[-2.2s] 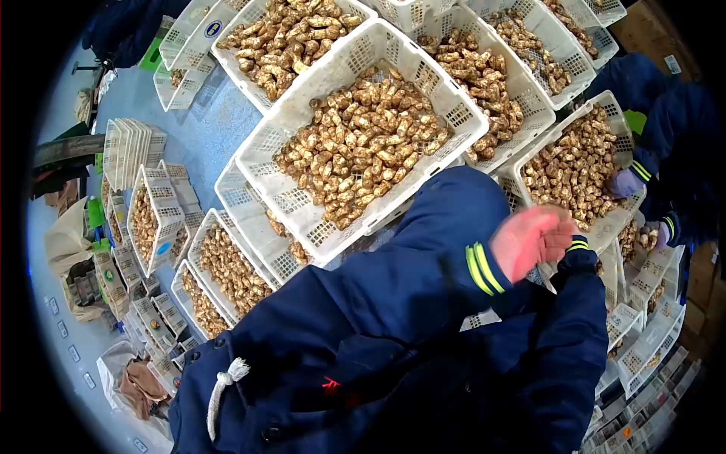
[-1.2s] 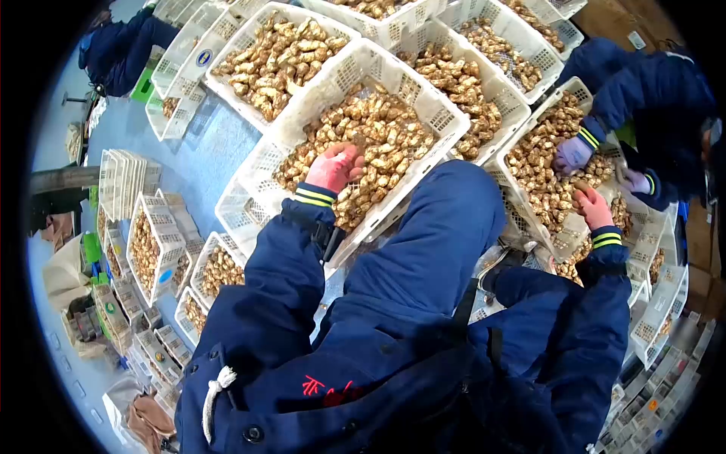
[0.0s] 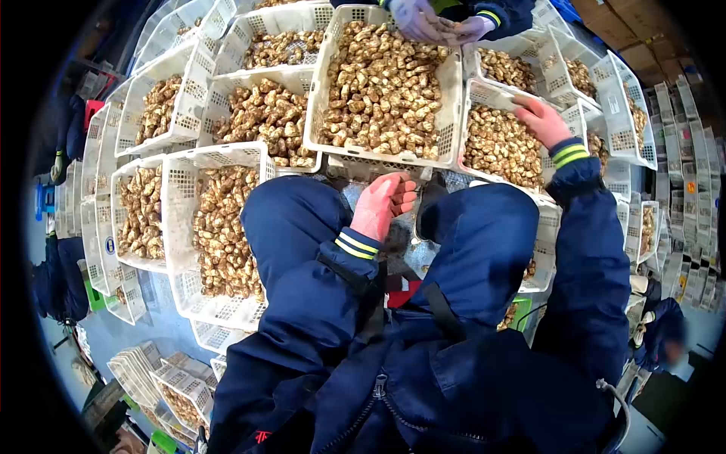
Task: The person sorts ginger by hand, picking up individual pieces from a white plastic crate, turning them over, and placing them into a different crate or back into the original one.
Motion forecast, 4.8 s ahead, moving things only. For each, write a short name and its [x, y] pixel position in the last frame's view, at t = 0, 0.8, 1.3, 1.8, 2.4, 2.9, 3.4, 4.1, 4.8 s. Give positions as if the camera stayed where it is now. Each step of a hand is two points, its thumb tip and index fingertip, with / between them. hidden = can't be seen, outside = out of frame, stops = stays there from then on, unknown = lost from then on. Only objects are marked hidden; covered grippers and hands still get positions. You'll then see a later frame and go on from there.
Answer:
slender pale ginger piece: hidden hidden [351, 112] [338, 124] [348, 140] [358, 154] [364, 162] [216, 198] [361, 158]
pale-tipped ginger piece: hidden hidden hidden hidden [337, 85] [367, 85] [357, 99] [422, 81] hidden
left hand: [391, 174]/[403, 174] [337, 140]/[343, 136] [341, 138]/[348, 133] [335, 138]/[346, 135] [341, 140]/[351, 138] [361, 144]/[369, 140] [343, 147]/[364, 146] [196, 192]/[202, 181] [343, 133]/[360, 131]
right hand: [518, 109]/[513, 101] [350, 102]/[347, 98] [352, 111]/[349, 109] [356, 124]/[338, 119] [344, 80]/[340, 76] [367, 81]/[363, 79] [360, 90]/[353, 96] [424, 66]/[415, 64] [399, 86]/[401, 83]

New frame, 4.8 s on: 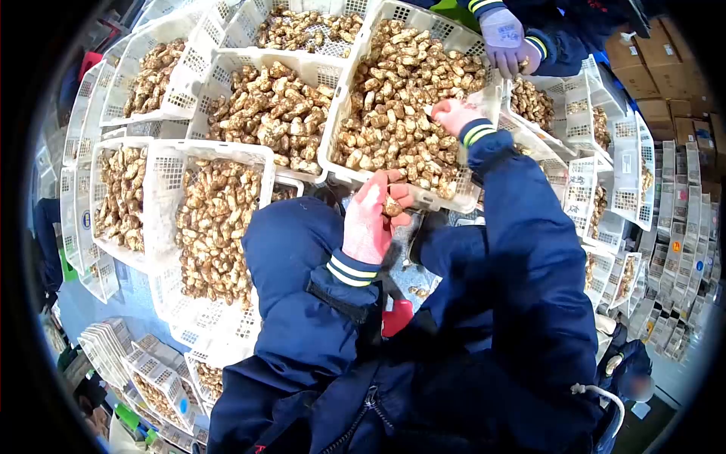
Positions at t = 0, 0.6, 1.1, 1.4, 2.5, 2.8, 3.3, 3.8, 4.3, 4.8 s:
slender pale ginger piece: [392, 207] [391, 175] [383, 159] [385, 183] [442, 218] hidden hidden hidden hidden hidden
plump ginger piece: [431, 111] [375, 161] [375, 139] [381, 160] [432, 206] [427, 197] [459, 158] [406, 137] hidden hidden
oblong ginger piece: hidden [402, 105] [425, 83] [422, 114] [521, 168] hidden hidden hidden hidden hidden
small tan ginger piece: hidden hidden hidden hidden hidden hidden hidden hidden [440, 134] [334, 143]
left hand: [378, 174]/[395, 172] [381, 149]/[383, 143] [348, 137]/[374, 124] [356, 158]/[380, 146] [440, 206]/[442, 179] [409, 177]/[428, 164] [393, 184]/[413, 181] [403, 188]/[421, 187] [395, 188]/[413, 185] [396, 189]/[415, 186]
right hand: [434, 112]/[436, 107] [396, 111]/[398, 103] [444, 79]/[421, 63] [433, 127]/[414, 91] [521, 171]/[521, 152] [445, 203]/[436, 169] [469, 161]/[461, 142] [440, 142]/[426, 115] [444, 136]/[443, 137] [367, 136]/[352, 127]

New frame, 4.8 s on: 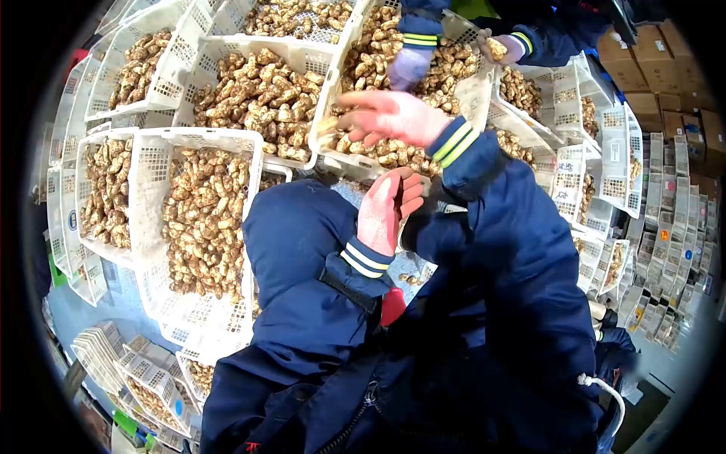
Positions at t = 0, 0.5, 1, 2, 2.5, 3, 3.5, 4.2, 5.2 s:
elongated ginger piece: hidden [417, 122] [395, 157] [398, 151] [421, 154] [459, 134] hidden hidden hidden
mottled ginger piece: hidden hidden hidden hidden hidden hidden [434, 132] [415, 161] [417, 184]
left hand: [391, 171]/[409, 168] [385, 170]/[398, 164] [388, 165]/[395, 154] [414, 180]/[392, 150] [411, 176]/[409, 159] [406, 173]/[411, 163] [406, 172]/[412, 164] [406, 175]/[407, 153] [410, 173]/[412, 168]
right hand: [363, 115]/[347, 108] [418, 121]/[426, 117] [410, 176]/[410, 151] [412, 160]/[405, 127] [432, 150]/[419, 125] [460, 132]/[462, 125] [444, 135]/[441, 123] [419, 166]/[408, 151] [429, 162]/[416, 148]

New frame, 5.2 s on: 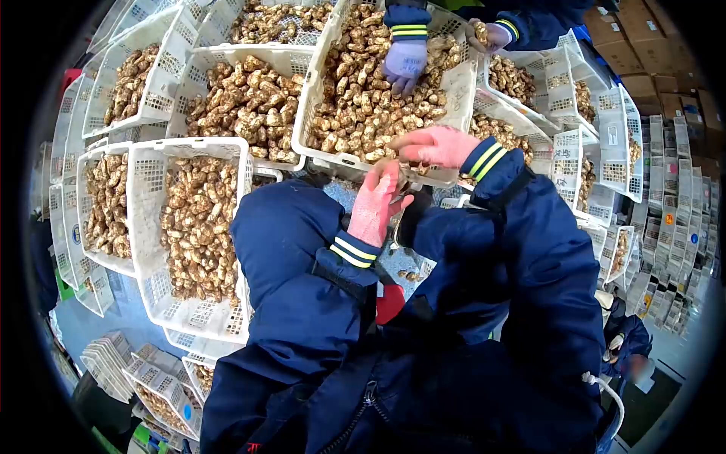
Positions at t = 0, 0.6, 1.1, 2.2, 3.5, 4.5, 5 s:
mottled ginger piece: [398, 178] [373, 183] [356, 152] [367, 170] [354, 170] [363, 187] [491, 187]
tan ginger piece: hidden hidden [391, 104] [340, 158] [329, 154] [339, 167] hidden
small brown ginger piece: hidden hidden hidden hidden hidden [375, 100] [548, 147]
left hand: [390, 167]/[393, 162] [365, 160]/[371, 156] [340, 151]/[345, 140] [355, 149]/[353, 142] [340, 140]/[333, 134] [353, 151]/[345, 147] [475, 156]/[474, 146]
right hand: [408, 154]/[396, 142] [408, 128]/[408, 123] [392, 101]/[390, 97] [342, 104]/[346, 97] [328, 98]/[337, 91] [372, 98]/[373, 91] [540, 144]/[548, 130]

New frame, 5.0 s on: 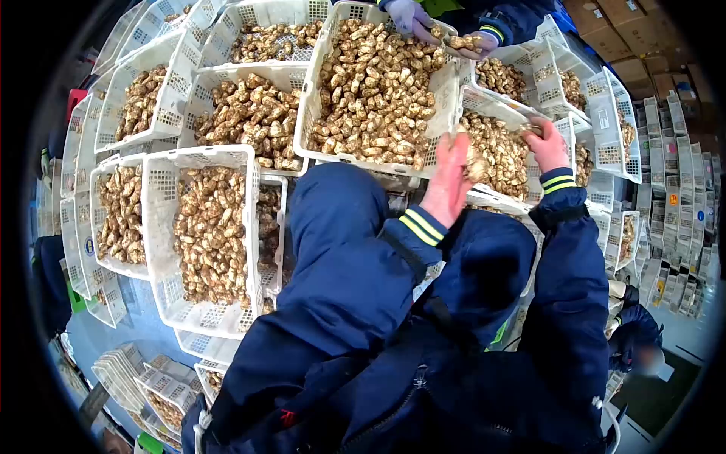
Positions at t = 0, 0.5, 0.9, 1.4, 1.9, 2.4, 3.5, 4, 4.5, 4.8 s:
thick brown ginger piece: hidden hidden [376, 119] [362, 148] [354, 150] [357, 164] [320, 159] [321, 142] [324, 148] [337, 133]
left hand: [454, 140]/[456, 133] [386, 150]/[400, 146] [338, 148]/[349, 140] [363, 145]/[370, 137] [361, 148]/[359, 135] [346, 149]/[355, 142] [294, 152]/[312, 137] [293, 134]/[312, 117] [296, 142]/[315, 127] [316, 117]/[330, 111]
right hand: [522, 127]/[530, 114] [400, 112]/[398, 106] [376, 120]/[377, 114] [376, 142]/[361, 131] [392, 121]/[389, 118] [360, 250]/[365, 245] [345, 295]/[352, 291] [345, 297]/[349, 295] [349, 270]/[353, 266] [352, 241]/[356, 238]

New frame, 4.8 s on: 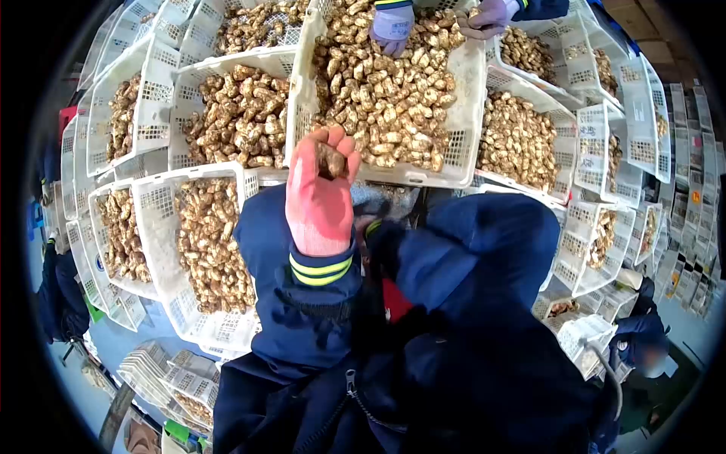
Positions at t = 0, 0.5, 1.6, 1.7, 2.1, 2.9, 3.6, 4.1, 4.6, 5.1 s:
thick brown ginger piece: [330, 160] [356, 186] [356, 162] [354, 161] [353, 161] [211, 246] [332, 198] [379, 172] [373, 183] [376, 180]
pale oblong ginger piece: hidden [417, 136] [349, 134] [349, 134] [339, 146] [193, 228] [323, 171] [356, 166] [355, 170] [350, 163]
knobby ginger piece: hidden hidden hidden hidden [376, 121] [409, 117] [374, 85] hidden hidden hidden
left hand: [300, 143]/[320, 129] [333, 151]/[348, 156] [338, 152]/[331, 131] [335, 153]/[329, 127] [338, 144]/[338, 122] [177, 241]/[178, 215] [298, 169]/[311, 143] [357, 157]/[361, 146] stops
right hand: [365, 242]/[369, 237] [414, 138]/[420, 125] [384, 123]/[385, 115] [390, 129]/[391, 123] [380, 121]/[385, 111] [422, 133]/[392, 103] [382, 86]/[373, 73] [409, 105]/[400, 102] [408, 112]/[410, 103] [404, 85]/[393, 69]

